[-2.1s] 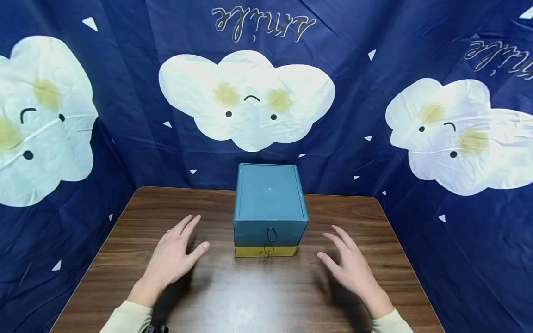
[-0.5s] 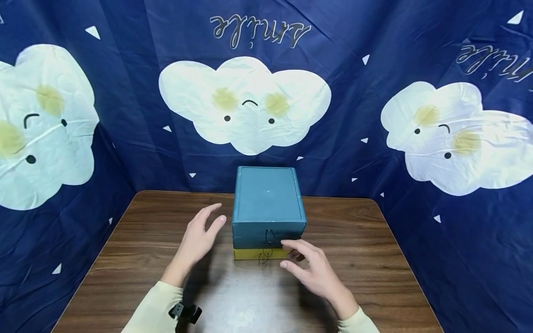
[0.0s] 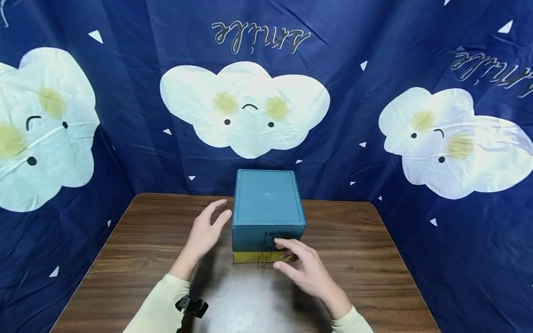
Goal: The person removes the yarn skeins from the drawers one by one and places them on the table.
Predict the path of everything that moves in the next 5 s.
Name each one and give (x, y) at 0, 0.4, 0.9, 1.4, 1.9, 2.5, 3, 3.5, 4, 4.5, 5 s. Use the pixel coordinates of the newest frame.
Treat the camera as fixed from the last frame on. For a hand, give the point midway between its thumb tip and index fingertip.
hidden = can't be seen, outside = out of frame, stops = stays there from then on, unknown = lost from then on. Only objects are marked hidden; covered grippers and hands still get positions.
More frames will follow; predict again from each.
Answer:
teal plastic drawer: (268, 238) (268, 238) (268, 237) (268, 239) (268, 242) (269, 245) (270, 250) (270, 253) (269, 255) (269, 260) (269, 262)
right hand: (268, 255) (263, 254) (261, 252) (262, 256) (262, 263) (262, 269) (262, 277) (263, 282) (264, 285) (263, 294) (265, 297)

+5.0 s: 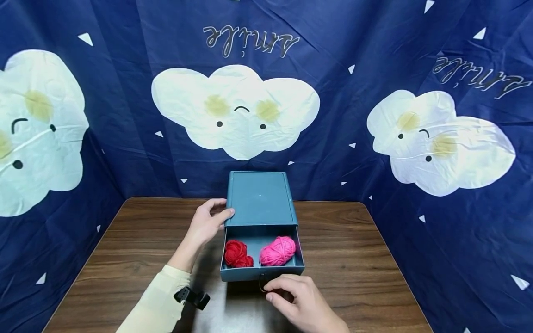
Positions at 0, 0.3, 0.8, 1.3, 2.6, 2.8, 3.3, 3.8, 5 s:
pink yarn skein: (278, 252) (278, 252) (278, 252) (278, 252) (273, 255) (274, 254) (275, 250) (283, 237) (316, 224)
right hand: (259, 296) (264, 291) (269, 275) (268, 257) (258, 258) (257, 255) (258, 250) (268, 233) (305, 218)

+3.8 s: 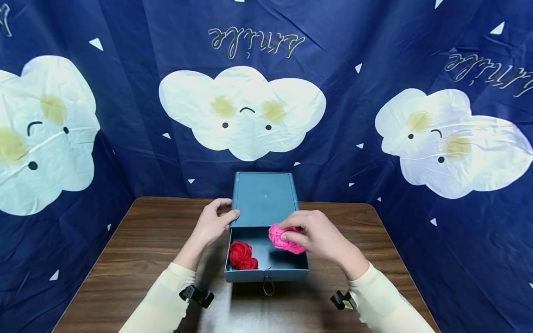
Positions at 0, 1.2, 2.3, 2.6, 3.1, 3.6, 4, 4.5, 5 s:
pink yarn skein: (287, 239) (322, 226) (319, 237) (320, 239) stops
right hand: (272, 235) (310, 220) (308, 229) (308, 232) (306, 235) (308, 229) (310, 226) (305, 222) (293, 225)

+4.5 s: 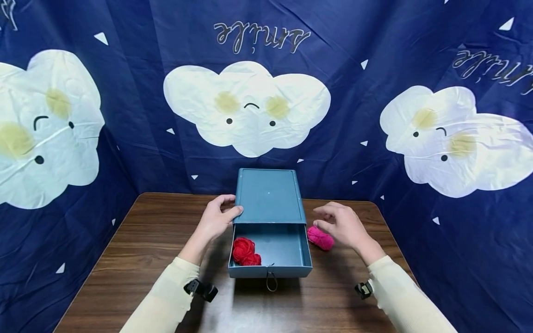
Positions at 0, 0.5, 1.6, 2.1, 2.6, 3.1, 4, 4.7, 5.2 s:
red yarn skein: (246, 253) (246, 253) (246, 253) (246, 253) (246, 253) (248, 251) (262, 239) (299, 218) (322, 216)
right hand: (307, 218) (295, 220) (250, 249) (239, 256) (241, 255) (246, 252) (264, 240) (302, 221) (325, 218)

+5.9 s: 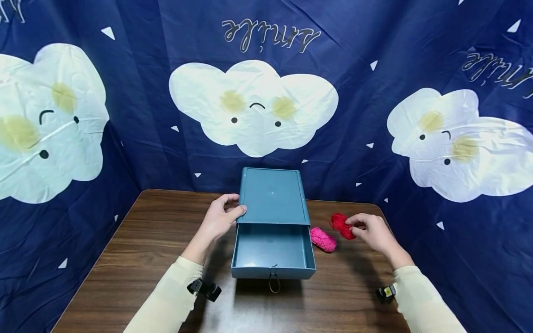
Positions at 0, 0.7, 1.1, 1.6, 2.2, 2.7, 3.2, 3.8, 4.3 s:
red yarn skein: (343, 226) (345, 235) (346, 238) stops
right hand: (344, 228) (345, 237) (345, 240) (344, 240) (349, 240) (342, 245) (330, 252) (316, 265) (303, 274)

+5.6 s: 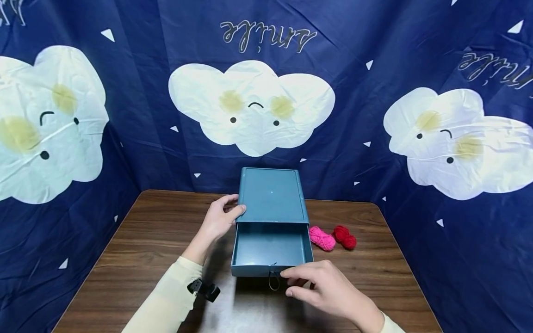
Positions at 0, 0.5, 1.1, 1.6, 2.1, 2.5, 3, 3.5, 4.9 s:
teal plastic drawer: (272, 258) (272, 258) (272, 256) (272, 254) (272, 247) (271, 243) (272, 237) stops
right hand: (277, 286) (270, 291) (266, 289) (265, 283) (263, 275) (262, 265) (263, 253) (263, 245) (268, 256)

